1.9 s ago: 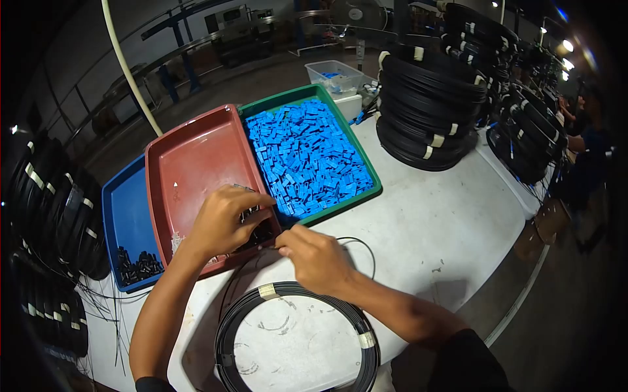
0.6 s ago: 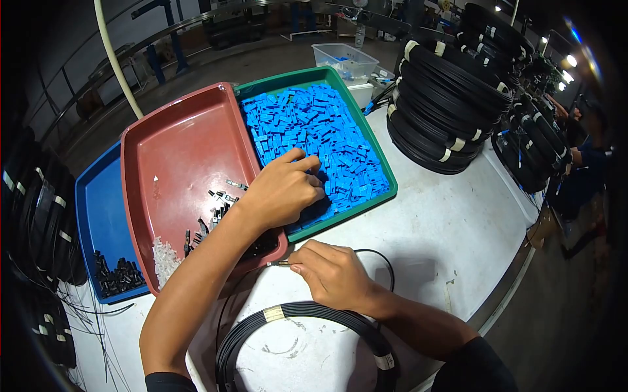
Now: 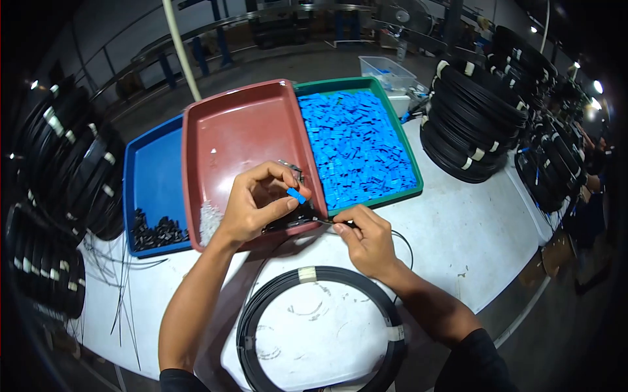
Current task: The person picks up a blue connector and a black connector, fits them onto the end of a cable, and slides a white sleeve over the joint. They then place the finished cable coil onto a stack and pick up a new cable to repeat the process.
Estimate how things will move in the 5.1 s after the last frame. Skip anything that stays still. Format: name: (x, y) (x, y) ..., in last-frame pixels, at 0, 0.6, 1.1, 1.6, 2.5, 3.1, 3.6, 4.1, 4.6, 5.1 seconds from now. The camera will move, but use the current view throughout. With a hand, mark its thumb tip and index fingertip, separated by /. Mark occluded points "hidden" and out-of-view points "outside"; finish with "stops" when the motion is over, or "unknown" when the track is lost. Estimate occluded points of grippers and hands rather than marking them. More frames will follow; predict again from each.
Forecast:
black cable coil: (321, 335) (314, 350) (313, 346) stops
blue connector: (296, 196) (269, 261) (273, 260) (278, 260) (268, 246) (278, 248) (283, 256) (293, 264) (290, 266) (291, 273)
left hand: (296, 204)/(293, 185) (277, 266)/(276, 259) (286, 263)/(287, 251) (288, 261)/(286, 250) (278, 254)/(266, 235) (279, 255)/(273, 245) (280, 257)/(281, 249) (293, 269)/(289, 258) (293, 270)/(285, 256) (297, 275)/(293, 260)
right hand: (340, 225)/(339, 221) (313, 268)/(307, 259) (313, 271)/(300, 260) (311, 270)/(303, 256) (320, 250)/(312, 241) (323, 251)/(312, 245) (327, 251)/(312, 247) (315, 264)/(309, 257) (314, 266)/(311, 259) (325, 263)/(312, 261)

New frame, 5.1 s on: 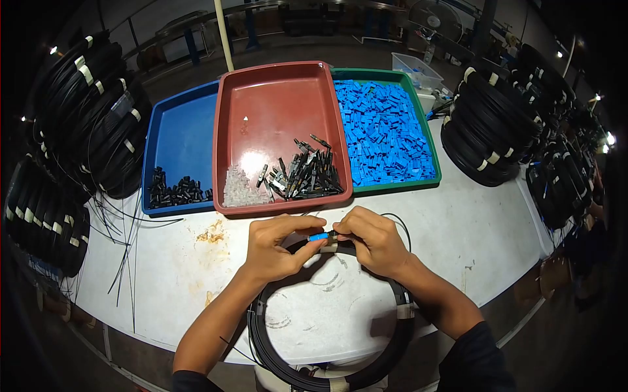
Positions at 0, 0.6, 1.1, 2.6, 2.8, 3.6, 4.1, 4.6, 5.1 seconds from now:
blue connector: (318, 236) (320, 238) (320, 239) hidden (331, 235) hidden hidden hidden hidden
left hand: (322, 240)/(322, 223) (324, 241)/(322, 206) (324, 244)/(322, 213) (329, 244)/(331, 234) (326, 241)/(326, 234) (323, 248)/(325, 237) (322, 247)/(324, 239) (324, 251)/(329, 244) (324, 248)/(330, 243)
right hand: (349, 232)/(339, 227) (348, 232)/(338, 231) (350, 234)/(340, 232) (351, 240)/(343, 238) (350, 242)/(345, 236) (344, 244)/(341, 243) (350, 241)/(340, 241) (348, 242)/(339, 240) (344, 247)/(340, 239)

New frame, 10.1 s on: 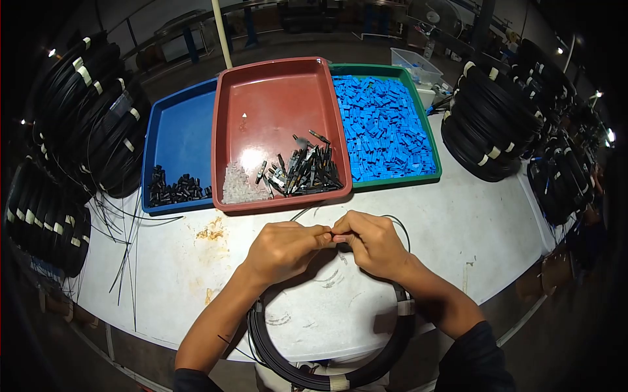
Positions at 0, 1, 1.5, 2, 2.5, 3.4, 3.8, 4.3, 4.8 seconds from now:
left hand: (324, 243)/(326, 240) (326, 243)/(326, 235) (321, 244)/(323, 241) (322, 245)/(323, 243) (320, 248)/(326, 244) (322, 248)/(326, 239) (323, 240)/(327, 236) (316, 239)/(322, 230) (323, 228)/(321, 222)
right hand: (346, 235)/(340, 231) (345, 236)/(343, 235) (343, 238)/(338, 234) (342, 238)/(343, 235) (343, 244)/(343, 238) (351, 238)/(345, 236) (351, 231)/(341, 230) (339, 231)/(339, 220) (335, 225)/(333, 218)

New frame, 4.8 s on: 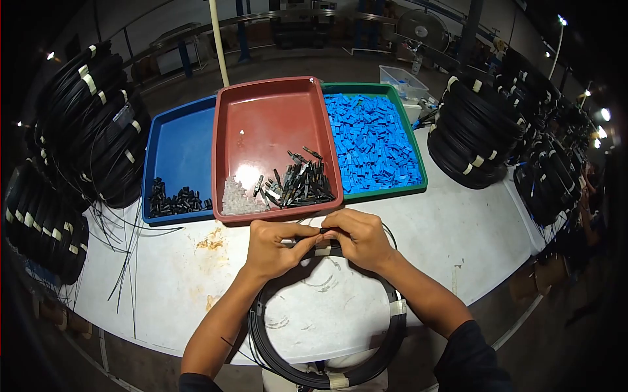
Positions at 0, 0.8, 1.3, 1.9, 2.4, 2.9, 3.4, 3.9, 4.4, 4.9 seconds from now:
black cable coil: (328, 315) (328, 312) (329, 313) (326, 315) (327, 314) (327, 310) (337, 324) (252, 313) (260, 306) (289, 306)
blue connector: hidden (302, 237) (304, 237) (257, 242) (266, 220) (263, 224) (259, 228) (243, 237) (254, 241) (325, 252)
left hand: (317, 235)/(316, 229) (313, 242)/(308, 201) (313, 242)/(312, 202) (249, 254)/(245, 241) (369, 391)/(370, 352) (411, 346)/(398, 303) (419, 347)/(437, 300) (152, 294)/(157, 242) (197, 292)/(188, 260) (222, 297)/(213, 264)
right hand: (329, 232)/(326, 225) (334, 234)/(334, 230) (338, 231)/(337, 230) (341, 224)/(335, 216) (339, 222)/(333, 216) (332, 239)/(327, 231) (375, 193)/(330, 199) (308, 258)/(309, 204) (285, 256)/(278, 225) (314, 252)/(299, 227)

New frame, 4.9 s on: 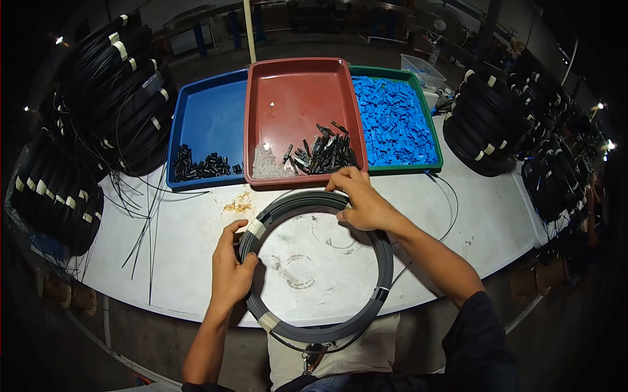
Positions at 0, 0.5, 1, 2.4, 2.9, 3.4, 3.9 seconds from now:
black cable coil: (315, 267) (316, 267) (315, 270) (314, 268) (314, 266) (328, 257) (333, 252)
blue connector: (351, 217) (406, 229) (406, 229) hidden hidden hidden hidden
left hand: (250, 257)/(243, 223) (267, 241)/(258, 208) (318, 202)/(322, 181) (277, 194)/(286, 186) (267, 247)/(271, 203) (271, 253)/(259, 219) (271, 265)/(257, 223)
right hand: (341, 217)/(328, 191) (416, 188)/(431, 173) (449, 212)/(459, 198) (368, 207)/(368, 200) (367, 260)/(375, 224) (375, 235)/(377, 205) (391, 221)/(375, 181)

